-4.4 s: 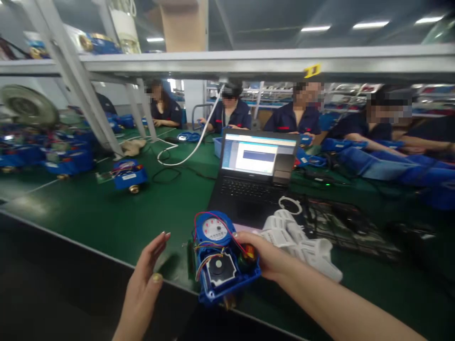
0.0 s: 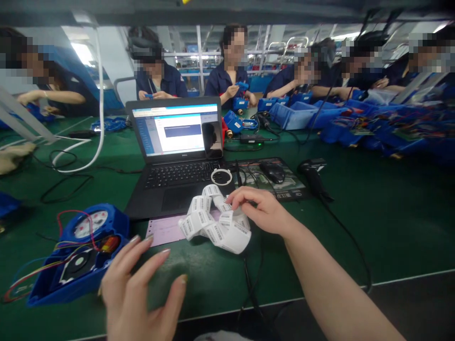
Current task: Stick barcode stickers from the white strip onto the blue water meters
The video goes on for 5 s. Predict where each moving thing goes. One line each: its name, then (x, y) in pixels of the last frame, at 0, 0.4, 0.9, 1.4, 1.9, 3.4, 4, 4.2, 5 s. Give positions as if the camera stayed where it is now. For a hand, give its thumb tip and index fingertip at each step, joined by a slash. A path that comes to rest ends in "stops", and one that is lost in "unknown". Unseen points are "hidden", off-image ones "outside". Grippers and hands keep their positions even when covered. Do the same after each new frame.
blue water meter with wired circuit board: (82, 256) (82, 256) (82, 256) (82, 256) (82, 256) (82, 256) (82, 256) (85, 265) (84, 283)
white strip of barcode stickers: (216, 222) (221, 218) (209, 228) (209, 229) (215, 226) (218, 229) (198, 243) stops
single white barcode sticker: hidden hidden hidden hidden hidden (236, 205) (218, 231) (154, 293) (94, 301)
left hand: (170, 271)/(158, 255) (237, 243)/(228, 227) (199, 247)/(203, 229) (189, 233)/(195, 225) (198, 236)/(211, 233) (207, 240)/(206, 219) (42, 307)/(75, 304) (58, 290)/(79, 288) (68, 303)/(91, 285)
right hand: (243, 204)/(236, 212) (242, 208)/(232, 216) (222, 236)/(211, 223) (220, 246)/(216, 231) (220, 229)/(218, 227) (237, 202)/(240, 205) (214, 230)/(219, 231) (164, 276)/(167, 284) (118, 279)/(112, 286)

